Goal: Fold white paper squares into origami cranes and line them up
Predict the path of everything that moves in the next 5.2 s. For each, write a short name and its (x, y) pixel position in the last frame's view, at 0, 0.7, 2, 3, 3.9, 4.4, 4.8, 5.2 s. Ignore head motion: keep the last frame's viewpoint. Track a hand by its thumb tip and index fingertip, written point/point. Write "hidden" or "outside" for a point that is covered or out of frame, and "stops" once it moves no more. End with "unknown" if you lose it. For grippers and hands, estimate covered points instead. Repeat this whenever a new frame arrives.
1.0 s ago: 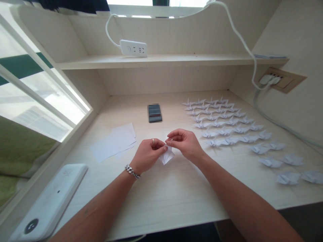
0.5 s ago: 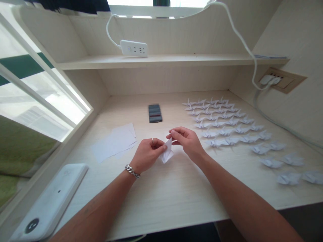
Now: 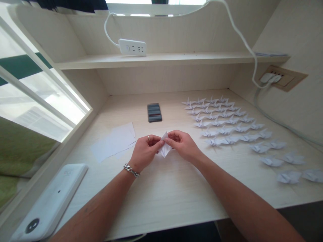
left hand: (166, 142)/(164, 143) (168, 144)/(165, 137) (165, 140)/(164, 142) (163, 140)/(162, 141) (161, 138)/(161, 139) (164, 140)/(162, 139) (161, 144)/(165, 140) (164, 142)/(161, 137)
right hand: (164, 140)/(165, 138) (165, 139)/(167, 138) (162, 143)/(163, 138) (160, 150)/(161, 141) (162, 149)/(161, 137) (165, 140)/(163, 138) stops

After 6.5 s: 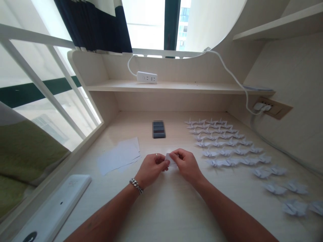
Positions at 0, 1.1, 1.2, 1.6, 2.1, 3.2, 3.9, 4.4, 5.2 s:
left hand: (170, 162)/(169, 167) (168, 161)/(166, 163) (167, 160)/(168, 163) (167, 157)/(165, 158) (167, 153)/(166, 153) (167, 152)/(165, 155) (169, 158)/(168, 152) (170, 159)/(170, 154) (167, 158)/(168, 155)

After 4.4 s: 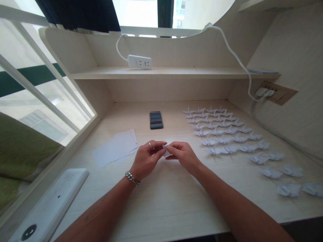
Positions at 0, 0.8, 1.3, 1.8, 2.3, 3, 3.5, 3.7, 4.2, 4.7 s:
left hand: (167, 150)/(167, 145) (164, 149)/(165, 146) (165, 146)/(161, 144) (165, 148)/(162, 137) (167, 152)/(164, 146) (167, 149)/(166, 145) (160, 149)/(161, 142) (161, 150)/(165, 144) (163, 153)/(167, 142) (163, 148)/(164, 142)
right hand: (165, 146)/(164, 151) (167, 146)/(165, 149) (168, 146)/(164, 146) (172, 141)/(169, 138) (169, 146)/(164, 144) (167, 145)/(167, 147) (169, 150)/(162, 145) (174, 146)/(167, 144) (169, 145)/(165, 142) (168, 144)/(166, 142)

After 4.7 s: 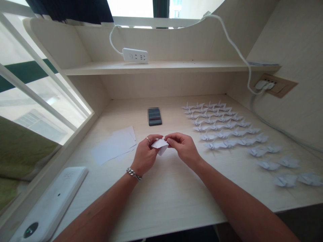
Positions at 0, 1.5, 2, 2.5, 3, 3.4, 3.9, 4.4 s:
left hand: (162, 144)/(162, 138) (163, 146)/(167, 141) (169, 147)/(166, 138) (169, 149)/(163, 136) (169, 156)/(165, 136) (168, 146)/(164, 136) stops
right hand: (166, 140)/(164, 139) (164, 147)/(163, 142) (166, 141)/(165, 140) (166, 141)/(166, 139) (166, 140)/(167, 139) (166, 142)/(166, 140) stops

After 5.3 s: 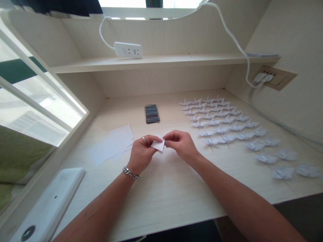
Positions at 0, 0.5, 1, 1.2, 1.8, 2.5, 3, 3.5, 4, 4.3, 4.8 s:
folded white origami paper: (159, 145) (158, 144) (162, 150) (158, 142) (158, 142) (155, 140) (155, 142) (155, 141) (154, 140) (154, 140) (159, 144)
left hand: (165, 146)/(162, 142) (164, 139)/(162, 146) (167, 146)/(164, 153) (163, 140)/(162, 144) (162, 138)/(159, 138) (158, 135)/(156, 135) (161, 138)/(155, 137) (158, 137)/(158, 138) (157, 136)/(157, 137) (158, 136)/(158, 139) (163, 141)/(160, 139)
right hand: (163, 143)/(163, 139) (163, 140)/(162, 143) (166, 135)/(166, 138) (164, 136)/(163, 138) (160, 139)/(163, 142) (155, 153)/(159, 150) (155, 143)/(158, 146) (155, 144)/(159, 147) (154, 152)/(160, 146) (154, 146)/(157, 152) (160, 140)/(162, 140)

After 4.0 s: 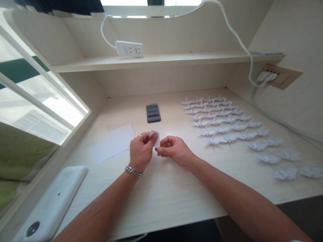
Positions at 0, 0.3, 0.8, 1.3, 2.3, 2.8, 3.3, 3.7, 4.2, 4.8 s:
folded white origami paper: (155, 139) (155, 139) (160, 143) (165, 139) (164, 140) (163, 141) (165, 149) stops
left hand: (158, 135)/(159, 136) (159, 135)/(159, 138) (165, 140)/(161, 139) (159, 137)/(163, 136) (163, 139)/(162, 139) (164, 140)/(161, 142) (168, 148)/(166, 149) stops
right hand: (156, 151)/(161, 145) (155, 145)/(159, 151) (162, 139)/(163, 139) (165, 135)/(164, 137) (163, 138)/(162, 139) (163, 139)/(163, 142) (166, 140)/(166, 134) (164, 142)/(165, 135) (164, 143)/(166, 138) (166, 137)/(167, 135)

